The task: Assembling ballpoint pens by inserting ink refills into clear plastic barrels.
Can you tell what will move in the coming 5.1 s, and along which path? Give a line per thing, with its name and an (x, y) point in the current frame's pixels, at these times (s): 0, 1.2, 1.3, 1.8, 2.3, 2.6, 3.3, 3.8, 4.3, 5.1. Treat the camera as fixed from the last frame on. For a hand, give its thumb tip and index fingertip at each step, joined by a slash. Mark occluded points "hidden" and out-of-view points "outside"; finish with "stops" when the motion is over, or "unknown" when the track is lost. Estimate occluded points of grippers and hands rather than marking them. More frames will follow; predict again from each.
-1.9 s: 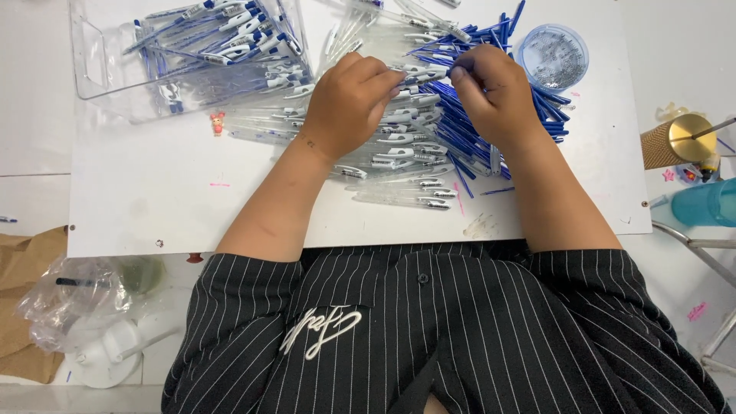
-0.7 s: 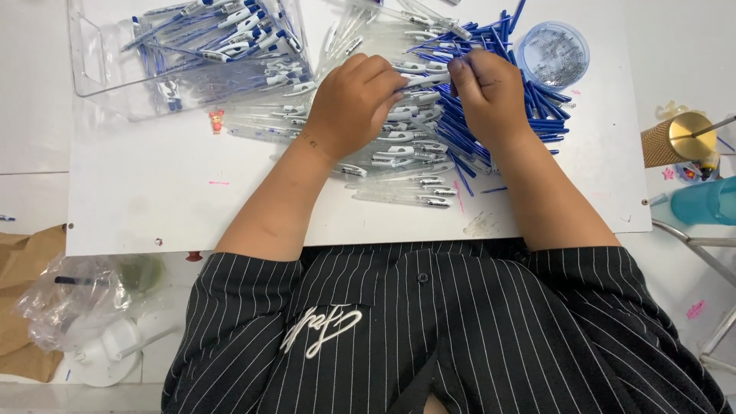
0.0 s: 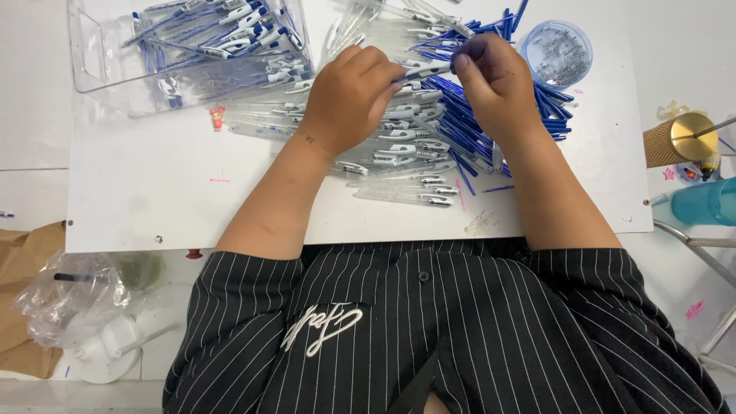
clear pen barrel with white clip: hidden (378, 94) (378, 94) (389, 91) (387, 92) (388, 91) (401, 61) (405, 66) (403, 69) (410, 69)
left hand: (396, 85)/(402, 74) (328, 39)/(338, 17) (367, 65)/(382, 44) (373, 86)/(376, 76) (364, 81)/(372, 71) (363, 81)/(373, 72) (378, 70)/(383, 61) (379, 74)/(386, 63) (378, 77)/(385, 66) (381, 80)/(393, 70)
right hand: (460, 61)/(457, 57) (524, 20)/outside (530, 21)/(537, 3) (538, 41)/(534, 36) (541, 47)/(544, 37) (540, 49)/(545, 37) (561, 18)/(560, 14) (536, 43)/(544, 31) (529, 45)/(546, 33) (454, 68)/(460, 56)

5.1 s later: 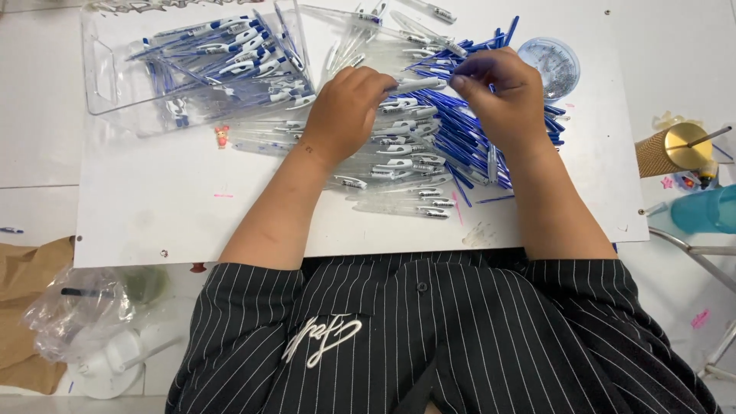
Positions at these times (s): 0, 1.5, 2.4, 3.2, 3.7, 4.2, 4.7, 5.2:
clear pen barrel with white clip: (409, 85) (396, 78) (399, 74) (397, 70) (409, 87) (409, 84) (410, 93) (414, 97)
left hand: (383, 95)/(394, 85) (386, 88)/(385, 78) (388, 87)/(387, 77) (387, 84)/(385, 69) (394, 97)/(395, 86) (392, 96)/(393, 82) (397, 102)/(398, 89) (400, 103)/(399, 100)
right hand: (453, 83)/(458, 72) (493, 59)/(488, 51) (471, 74)/(475, 34) (461, 74)/(463, 59) (445, 86)/(441, 78) (457, 78)/(453, 64) (444, 88)/(441, 103) (449, 76)/(446, 123)

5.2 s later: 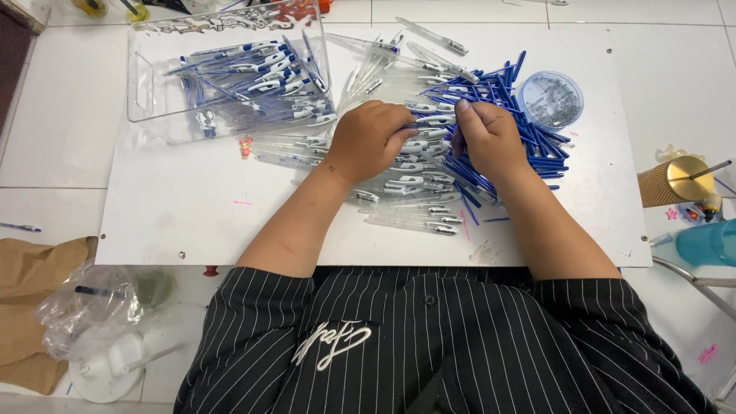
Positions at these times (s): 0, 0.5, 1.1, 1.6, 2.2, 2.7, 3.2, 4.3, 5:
clear pen barrel with white clip: (425, 121) (426, 118) (423, 110) (357, 95) (274, 75) stops
clear pen barrel with white clip: hidden hidden hidden hidden (401, 122) (399, 123) (405, 118) (425, 110) (427, 112)
left hand: (412, 126)/(412, 123) (413, 125)/(413, 122) (407, 122)/(410, 113) (279, 55)/(267, 24) (388, 127)/(392, 119) (388, 130)/(390, 121) (393, 123)/(395, 114) (405, 121)/(419, 105) (405, 126)/(422, 106)
right hand: (459, 103)/(455, 146) (462, 105)/(461, 131) (475, 93)/(451, 117) (565, 66)/(575, 43) (554, 89)/(555, 84) (532, 103)/(535, 97) (555, 82)/(563, 78) (457, 109)/(456, 97) (457, 109)/(456, 92)

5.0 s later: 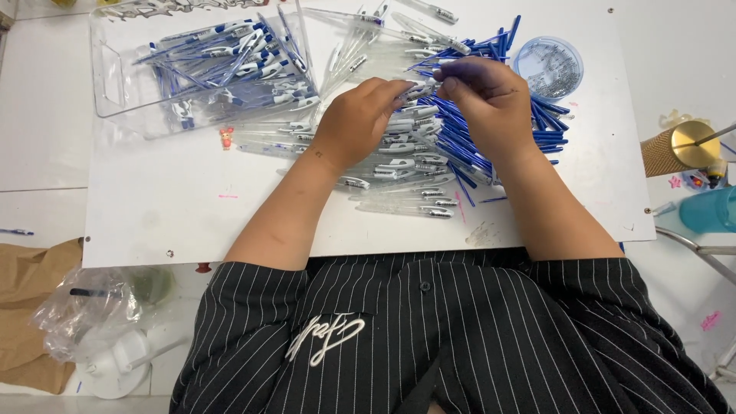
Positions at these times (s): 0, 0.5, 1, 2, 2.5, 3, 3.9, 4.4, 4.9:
clear pen barrel with white clip: (416, 90) (408, 86) (405, 84) (406, 85) (409, 86) (410, 88) (416, 93) (420, 104) (420, 98)
blue ink refill: hidden hidden (473, 76) (491, 50) hidden hidden hidden hidden hidden
left hand: (395, 107)/(411, 84) (393, 98)/(404, 80) (392, 95)/(402, 75) (393, 96)/(404, 77) (393, 98)/(404, 80) (396, 101)/(406, 83) (398, 106)/(410, 89) (407, 115)/(417, 100) (405, 108)/(415, 92)
right hand: (448, 85)/(447, 67) (458, 107)/(461, 96) (470, 82)/(472, 74) (529, 39)/(530, 38) (504, 79)/(505, 72) (511, 87)/(510, 77) (445, 101)/(444, 89) (436, 109)/(428, 89) (444, 93)/(447, 103)

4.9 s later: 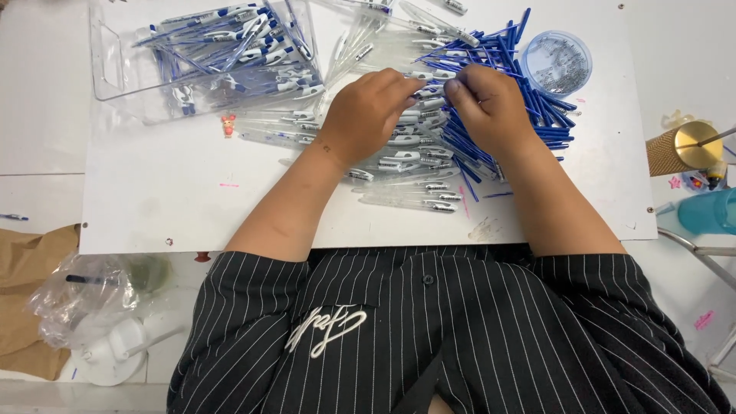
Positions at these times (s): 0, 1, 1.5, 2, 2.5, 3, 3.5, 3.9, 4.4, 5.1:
clear pen barrel with white clip: (425, 91) (428, 96) (286, 8) (215, 37) stops
clear pen barrel with white clip: hidden hidden (395, 94) (395, 94) (399, 81) (410, 77) (419, 78) (415, 73) (417, 75) (423, 78)
blue ink refill: hidden hidden hidden hidden hidden hidden hidden hidden (480, 99) (522, 39)
left hand: (410, 100)/(422, 84) (412, 105)/(423, 89) (271, 15)/outside (371, 97)/(376, 93) (378, 91)/(389, 81) (384, 87)/(400, 74) (383, 97)/(407, 78) (387, 85)/(401, 75) (392, 86)/(404, 75) (397, 91)/(410, 79)
right hand: (450, 85)/(452, 96) (454, 82)/(456, 112) (569, 21)/(561, 14) (566, 46)/(563, 44) (546, 64)/(546, 58) (546, 26)/(545, 21) (464, 80)/(464, 65) (457, 122)/(464, 104) (484, 64)/(470, 52) (504, 52)/(484, 48)

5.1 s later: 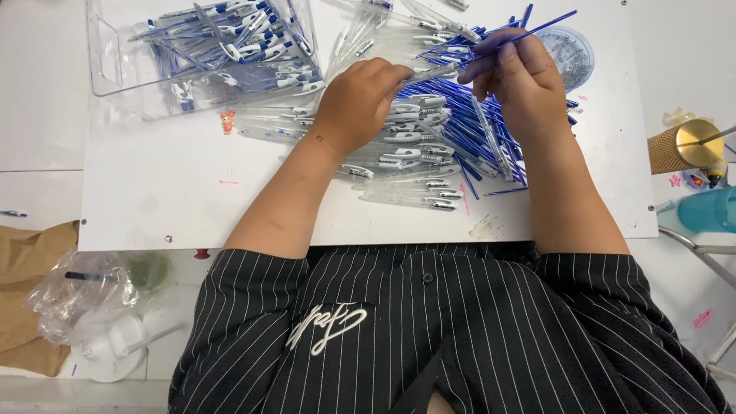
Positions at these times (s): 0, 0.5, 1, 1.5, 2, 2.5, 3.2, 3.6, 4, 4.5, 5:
clear pen barrel with white clip: (423, 74) (410, 56) (415, 62) (425, 78) (415, 63) (416, 67) (417, 67) (421, 76) (420, 73) (423, 80) hidden
blue ink refill: (523, 34) (484, 24) (475, 35) (462, 68) (408, 67) (409, 72) (407, 73) (410, 81) (408, 76) (411, 86) hidden
left hand: (397, 87)/(411, 75) (391, 70)/(397, 60) (399, 80)/(402, 69) (409, 98)/(414, 82) (398, 82)/(399, 69) (397, 85)/(401, 72) (398, 84)/(402, 72) (398, 89)/(407, 79) (400, 84)/(404, 75) (405, 92)/(408, 83) (294, 17)/outside
right hand: (505, 48)/(485, 44) (518, 64)/(515, 52) (490, 72)/(495, 34) (480, 69)/(473, 48) (516, 64)/(514, 54) (515, 56)/(520, 46) (475, 63)/(475, 52) (458, 82)/(457, 75) (459, 81)/(464, 60) (464, 71)/(464, 79) (548, 22)/(553, 12)

